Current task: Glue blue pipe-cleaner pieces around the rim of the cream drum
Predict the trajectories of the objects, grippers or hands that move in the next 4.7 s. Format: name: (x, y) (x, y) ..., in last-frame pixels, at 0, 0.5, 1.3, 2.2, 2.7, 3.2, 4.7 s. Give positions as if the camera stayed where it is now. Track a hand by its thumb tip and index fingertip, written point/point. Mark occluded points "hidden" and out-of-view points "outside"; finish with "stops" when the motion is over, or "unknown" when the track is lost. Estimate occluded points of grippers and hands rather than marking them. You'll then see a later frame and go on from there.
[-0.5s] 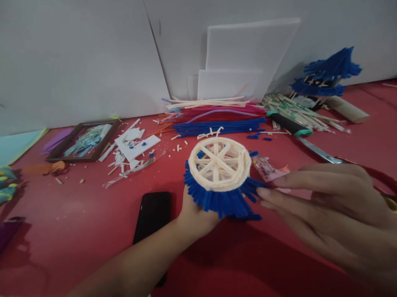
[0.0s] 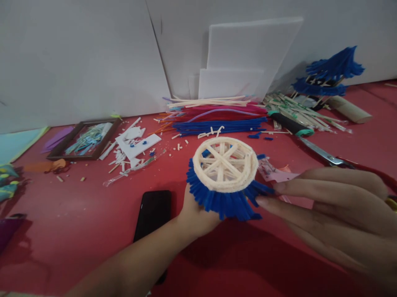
cream pipe-cleaner drum with blue fringe: hidden hidden (183, 152) (192, 156) (202, 164) (214, 172) (228, 176)
right hand: (275, 201)/(265, 205) (273, 191)/(266, 189) (231, 180)/(228, 186) (248, 187)/(237, 191) (258, 195)/(248, 193) (259, 198)/(245, 193) (259, 202)/(261, 217)

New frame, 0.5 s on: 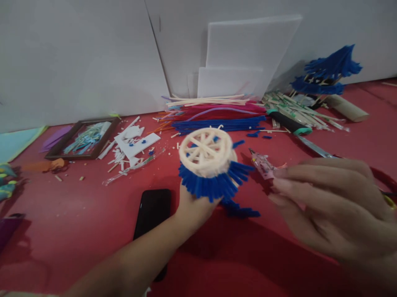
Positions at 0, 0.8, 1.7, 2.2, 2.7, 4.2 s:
cream pipe-cleaner drum with blue fringe: hidden (183, 151) (191, 155) (201, 162) (213, 170) (227, 174)
right hand: (271, 188)/(264, 186) (230, 178)/(227, 184) (246, 184)/(236, 188) (257, 192)/(246, 190) (258, 195)/(244, 191) (258, 199)/(260, 214)

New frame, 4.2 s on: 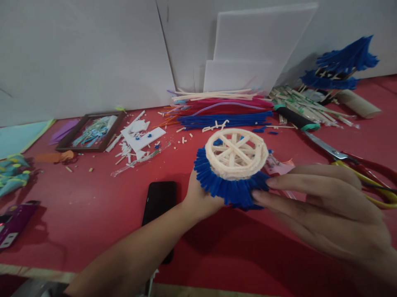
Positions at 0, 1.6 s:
cream pipe-cleaner drum with blue fringe: (233, 165) (226, 158)
left hand: (262, 190)/(244, 144) (242, 171)/(234, 161)
right hand: (263, 190)/(264, 203) (300, 170)/(291, 185)

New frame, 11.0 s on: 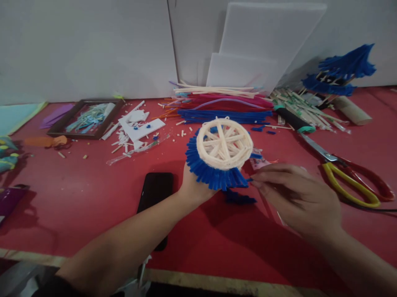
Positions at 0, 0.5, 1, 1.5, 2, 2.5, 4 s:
cream pipe-cleaner drum with blue fringe: (221, 153) (234, 162) (235, 162) (237, 163) (229, 155) (208, 142) (236, 159)
short blue pipe-cleaner piece: (249, 180) hidden hidden hidden (255, 173) (233, 147) (258, 177)
left hand: (206, 136)/(218, 125) (213, 137)/(232, 132) (220, 135)/(241, 131) (221, 132)/(242, 124) (218, 135)/(230, 127) (232, 157)/(225, 145) (219, 135)/(234, 133)
right hand: (258, 180)/(251, 181) (268, 186)/(264, 185) (267, 186)/(261, 185) (264, 186)/(258, 184) (263, 179)/(265, 173) (233, 184)/(229, 184) (271, 174)/(267, 173)

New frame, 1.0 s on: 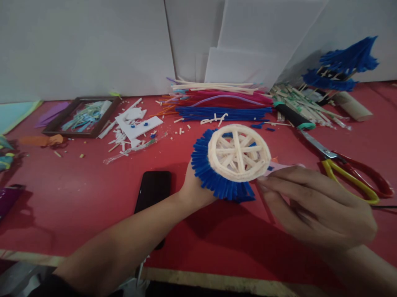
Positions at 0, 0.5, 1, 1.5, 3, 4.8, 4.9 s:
cream pipe-cleaner drum with blue fringe: (233, 160) (235, 161) (227, 153) (206, 139) (234, 157) stops
short blue pipe-cleaner piece: hidden hidden (253, 171) (231, 145) (256, 175) (260, 182) (260, 181)
short blue pipe-cleaner piece: hidden hidden hidden hidden (260, 169) (271, 174) (268, 171)
left hand: (218, 132)/(239, 128) (219, 129)/(241, 121) (216, 133)/(228, 124) (230, 155)/(223, 143) (216, 133)/(232, 130) (244, 161)/(236, 131) (240, 162)/(236, 133)
right hand: (265, 184)/(259, 184) (262, 184)/(256, 183) (261, 177)/(264, 171) (231, 182)/(228, 182) (269, 172)/(265, 171) (275, 180)/(266, 184) (278, 180)/(273, 183)

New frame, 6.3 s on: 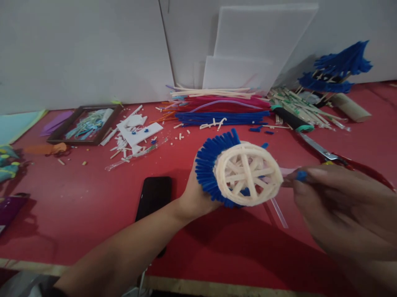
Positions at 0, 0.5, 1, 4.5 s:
cream pipe-cleaner drum with blue fringe: (241, 171) (239, 168) (238, 165) (221, 160)
short blue pipe-cleaner piece: (254, 182) (268, 178) (263, 184) hidden

